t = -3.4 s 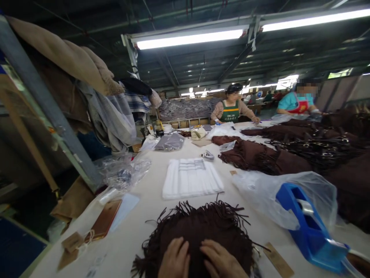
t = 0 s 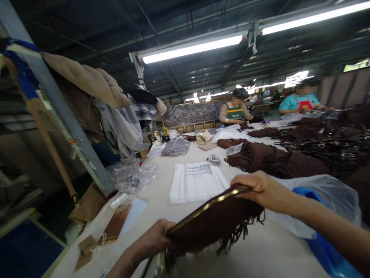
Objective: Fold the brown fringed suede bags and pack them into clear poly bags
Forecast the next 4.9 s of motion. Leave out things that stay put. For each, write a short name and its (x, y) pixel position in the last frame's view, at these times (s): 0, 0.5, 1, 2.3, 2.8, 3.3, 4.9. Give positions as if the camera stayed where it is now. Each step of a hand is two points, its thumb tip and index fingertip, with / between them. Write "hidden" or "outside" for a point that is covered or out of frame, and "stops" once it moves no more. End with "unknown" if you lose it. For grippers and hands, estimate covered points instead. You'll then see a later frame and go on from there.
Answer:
brown fringed suede bag: (213, 222) (202, 187) (204, 249) (200, 248) (199, 245) (196, 243) (213, 245)
left hand: (177, 250)/(181, 249) (154, 195)/(165, 192) (150, 270)/(165, 257) unknown
right hand: (232, 193)/(234, 197) (240, 187)/(231, 186) (254, 255)/(243, 255) (253, 261)/(240, 253) unknown

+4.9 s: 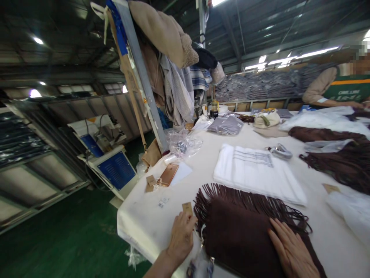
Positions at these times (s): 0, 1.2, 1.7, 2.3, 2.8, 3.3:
brown fringed suede bag: (251, 236) (251, 231) (244, 222) (255, 231) (261, 246) (261, 224)
left hand: (188, 227)/(198, 223) (213, 240)/(208, 250) (206, 207)/(219, 206) (265, 246)/(248, 213) (238, 209)/(236, 198) (224, 197)/(220, 205)

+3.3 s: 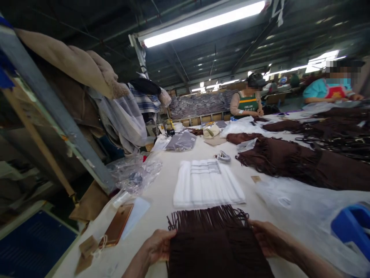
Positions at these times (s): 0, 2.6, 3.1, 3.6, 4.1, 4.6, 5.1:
brown fringed suede bag: (215, 246) (226, 234) (215, 208) stops
left hand: (180, 231)/(180, 240) (193, 232)/(196, 218) (198, 203)/(199, 193) (202, 194)/(202, 188) (182, 188)/(186, 191) (178, 189)/(178, 191) (180, 186)/(177, 186)

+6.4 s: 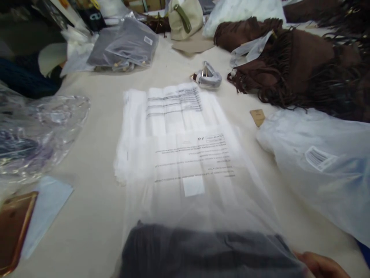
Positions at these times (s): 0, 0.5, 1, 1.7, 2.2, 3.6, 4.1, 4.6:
brown fringed suede bag: hidden hidden (196, 265) (185, 261) (185, 261) (185, 261) (199, 225) (207, 249)
clear poly bag: hidden hidden (192, 242) (191, 273) outside (200, 272) (201, 222) outside

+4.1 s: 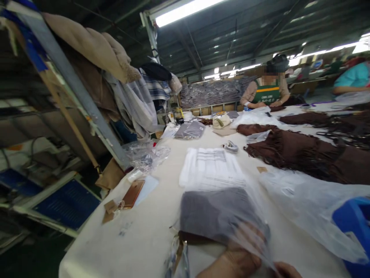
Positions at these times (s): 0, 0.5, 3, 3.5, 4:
brown fringed suede bag: (220, 218) (223, 216) (212, 188) stops
clear poly bag: (221, 210) (222, 214) (212, 203) (215, 199) (214, 209)
left hand: (265, 247)/(263, 234) (173, 233)/(177, 218) (220, 216)/(226, 220) unknown

